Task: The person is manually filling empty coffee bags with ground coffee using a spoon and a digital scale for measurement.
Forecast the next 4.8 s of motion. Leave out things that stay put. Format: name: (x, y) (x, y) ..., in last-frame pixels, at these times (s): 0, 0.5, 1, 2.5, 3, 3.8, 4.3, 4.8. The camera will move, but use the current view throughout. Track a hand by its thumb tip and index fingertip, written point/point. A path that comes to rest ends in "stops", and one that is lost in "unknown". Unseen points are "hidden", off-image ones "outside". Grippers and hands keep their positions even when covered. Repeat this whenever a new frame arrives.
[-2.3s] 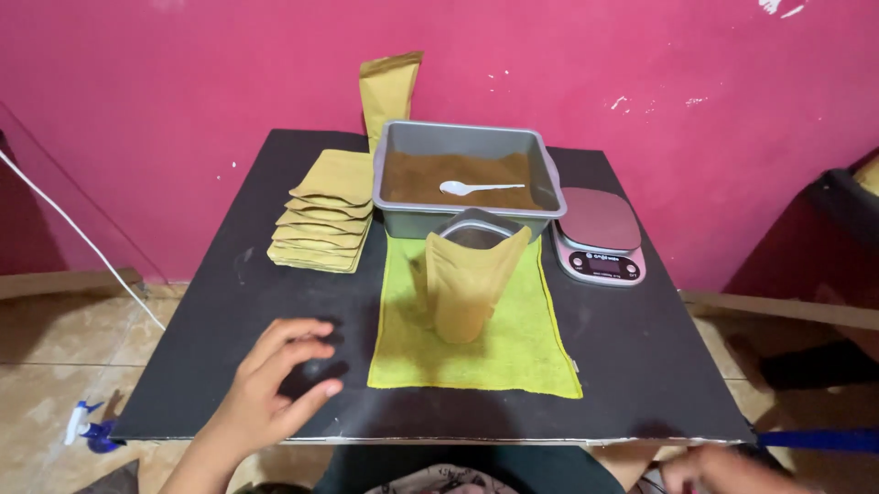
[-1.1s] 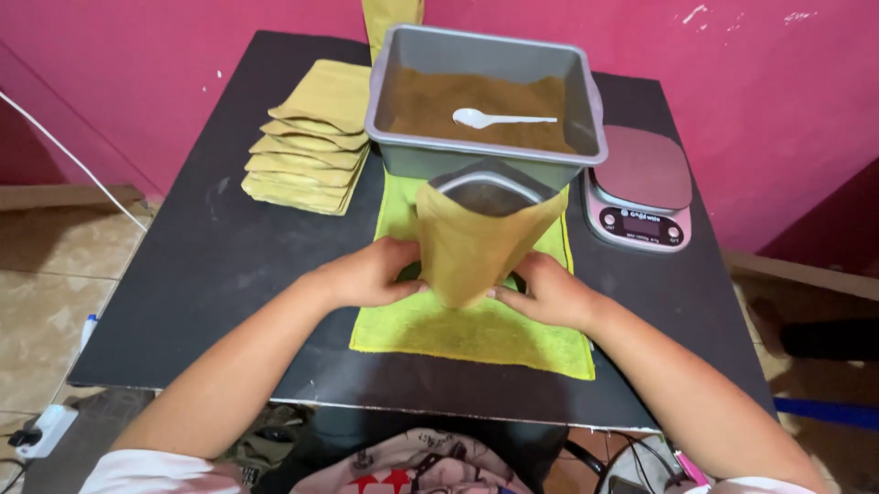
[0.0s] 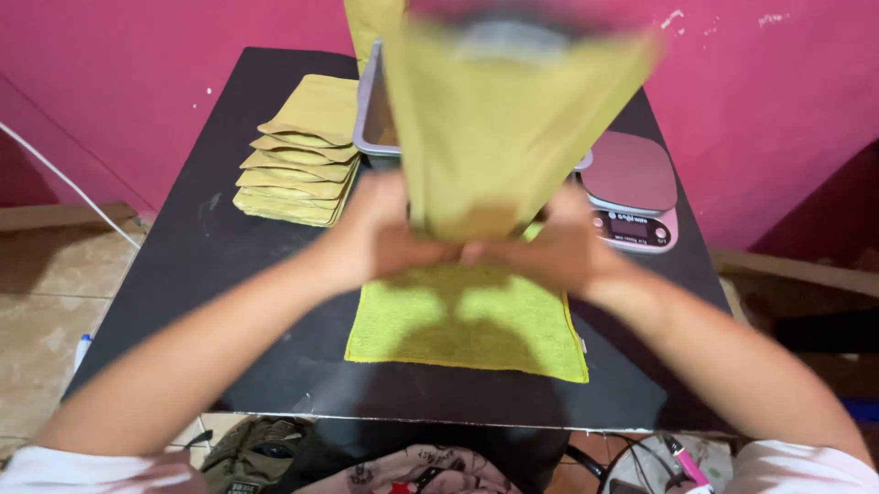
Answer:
open kraft paper coffee pouch: (492, 126) (480, 204) (553, 91) (541, 207) (474, 237) (506, 115) (517, 208) (494, 241)
left hand: (465, 253)/(461, 195) (444, 257)/(454, 197) (520, 170)/(496, 60) (503, 304)/(508, 241) (479, 253)/(487, 152) (490, 229)/(483, 140) (492, 313)/(474, 247) (496, 288)/(490, 214)
right hand: (473, 256)/(488, 193) (484, 257)/(477, 203) (548, 137)/(581, 45) (497, 294)/(518, 219) (543, 268)/(548, 130) (536, 234)/(546, 111) (486, 299)/(503, 240) (593, 268)/(540, 166)

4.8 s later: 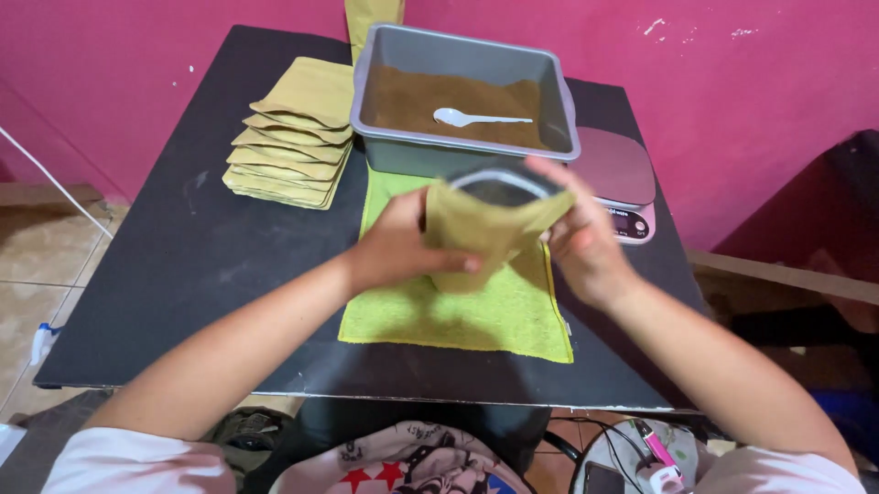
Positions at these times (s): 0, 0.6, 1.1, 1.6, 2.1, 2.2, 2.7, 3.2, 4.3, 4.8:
open kraft paper coffee pouch: (488, 226) (606, 96) (450, 229) (544, 50) (457, 231) (457, 227) (493, 213) (487, 349) (402, 254) (442, 290)
left hand: (487, 273)/(480, 203) (542, 216)/(536, 96) (446, 275)/(441, 191) (499, 223)/(477, 147) (443, 307)/(438, 244) (446, 308)/(438, 239) (471, 281)/(462, 218) (445, 290)/(467, 254) (401, 216)/(392, 175) (417, 255)/(410, 212)
right hand: (583, 251)/(530, 159) (556, 214)/(577, 143) (503, 283)/(516, 167) (518, 202)/(538, 140) (462, 299)/(476, 230) (444, 301)/(457, 259) (510, 253)/(518, 189) (471, 291)/(472, 249) (472, 312)/(480, 297) (488, 317)/(474, 280)

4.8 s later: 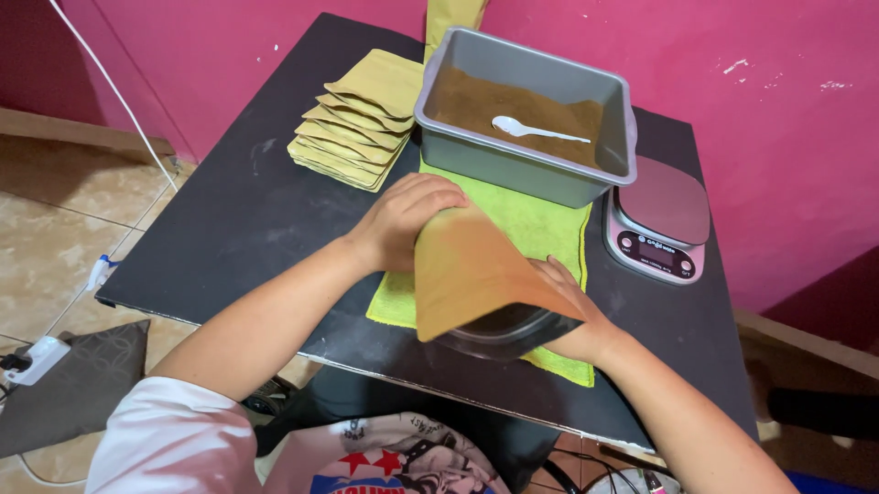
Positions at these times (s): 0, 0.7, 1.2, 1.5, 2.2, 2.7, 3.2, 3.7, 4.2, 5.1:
open kraft paper coffee pouch: (481, 281) (458, 231) (423, 156) (443, 184) (449, 199) (447, 210) (452, 218) (446, 217) (456, 238) (459, 231)
left hand: (463, 244)/(466, 201) (448, 197)/(442, 148) (397, 140)/(384, 108) (423, 178)/(402, 123) (433, 180)/(422, 131) (438, 190)/(437, 152) (438, 190)/(440, 152) (440, 195)/(444, 155) (439, 192)/(446, 161) (434, 201)/(445, 164)
right hand: (517, 323)/(510, 285) (509, 316)/(504, 291) (503, 314)/(491, 281) (501, 312)/(490, 280) (504, 312)/(492, 280) (504, 311)/(491, 278) (503, 310)/(492, 278) (503, 310)/(490, 277) (508, 312)/(513, 291) (508, 312)/(502, 285)

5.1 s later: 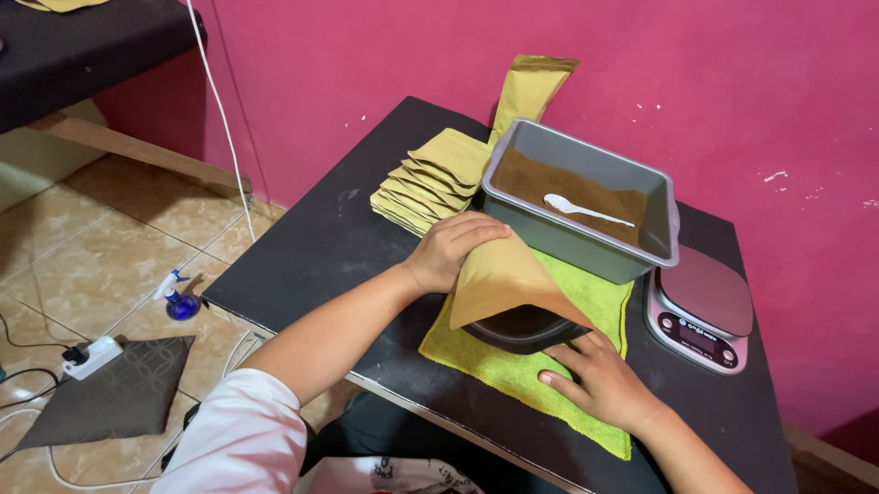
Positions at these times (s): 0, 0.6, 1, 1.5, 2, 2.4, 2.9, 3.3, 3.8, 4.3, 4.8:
open kraft paper coffee pouch: (511, 292) (515, 293) (520, 294) (502, 314) (533, 268) (552, 281) (565, 307) (568, 301) stops
left hand: (491, 262)/(507, 232) (493, 266)/(509, 234) (497, 264)/(518, 233) (494, 292)/(519, 258) (511, 328)/(509, 281) (507, 359)/(513, 312) (498, 329)/(500, 311) (493, 322)/(492, 312) (496, 325)/(487, 317) (496, 334)/(485, 316) (506, 334)/(497, 308)
right hand: (546, 379)/(543, 351) (548, 380)/(543, 351) (553, 378)/(556, 360) (542, 381)/(552, 356) (541, 380)/(533, 347) (560, 353)/(571, 345) (572, 353)/(579, 366) (570, 352)/(584, 370) (568, 353)/(579, 366) (569, 359)/(584, 366) (564, 352)/(578, 352)

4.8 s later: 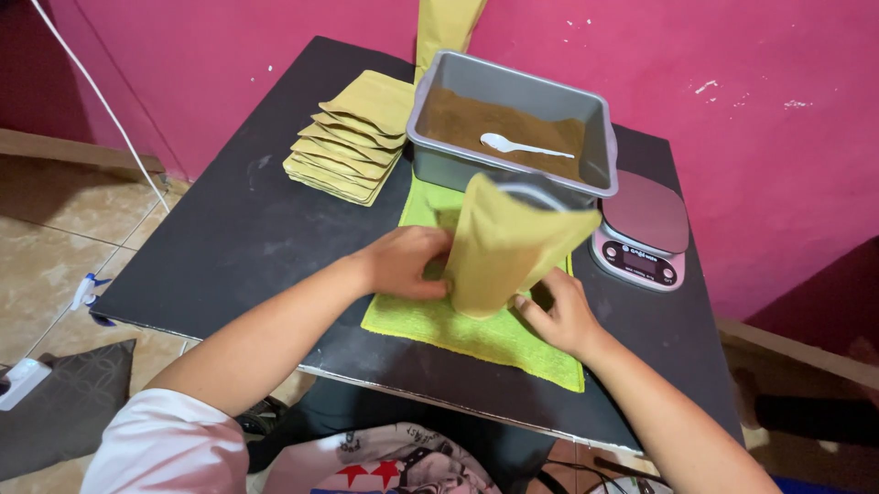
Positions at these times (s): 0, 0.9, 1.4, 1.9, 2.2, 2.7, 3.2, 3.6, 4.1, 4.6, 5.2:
open kraft paper coffee pouch: (508, 244) (509, 232) (643, 110) (550, 264) (575, 265) (570, 200) (540, 184) (608, 105) (522, 280) (503, 335) (607, 136)
left hand: (449, 292)/(438, 267) (478, 292)/(480, 245) (591, 213)/(577, 134) (481, 278)/(495, 191) (507, 321)/(517, 273) (545, 200)/(554, 125) (487, 268)/(483, 223) (567, 164)/(560, 93) (469, 306)/(482, 260) (473, 283)/(495, 260) (529, 263)/(525, 201)
right hand: (509, 300)/(523, 297) (545, 294)/(552, 230) (657, 175)/(661, 98) (629, 267)/(627, 205) (512, 322)/(551, 260) (693, 195)/(704, 60) (483, 275)/(515, 232) (579, 186)/(610, 119) (479, 314)/(498, 266) (501, 296)/(497, 261) (525, 260)/(547, 209)

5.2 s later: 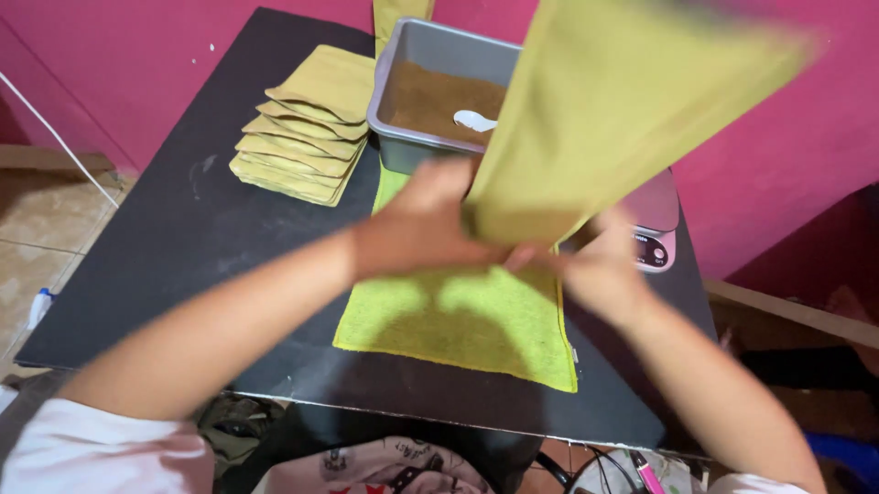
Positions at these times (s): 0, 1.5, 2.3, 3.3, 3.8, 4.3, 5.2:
open kraft paper coffee pouch: (604, 117) (482, 199) (482, 199) (482, 199) (482, 199) (494, 177) (517, 166)
left hand: (520, 271)/(512, 197) (444, 281)/(442, 223) (440, 283)/(440, 224) (441, 284)/(442, 223) (445, 290)/(445, 222) (471, 251)/(462, 198) (485, 257)/(483, 203)
right hand: (515, 262)/(537, 201) (667, 237)/(691, 222) (635, 231)/(682, 201) (731, 214)/(713, 237) (672, 220)/(687, 223) (651, 223)/(656, 206) (646, 225)/(659, 207)

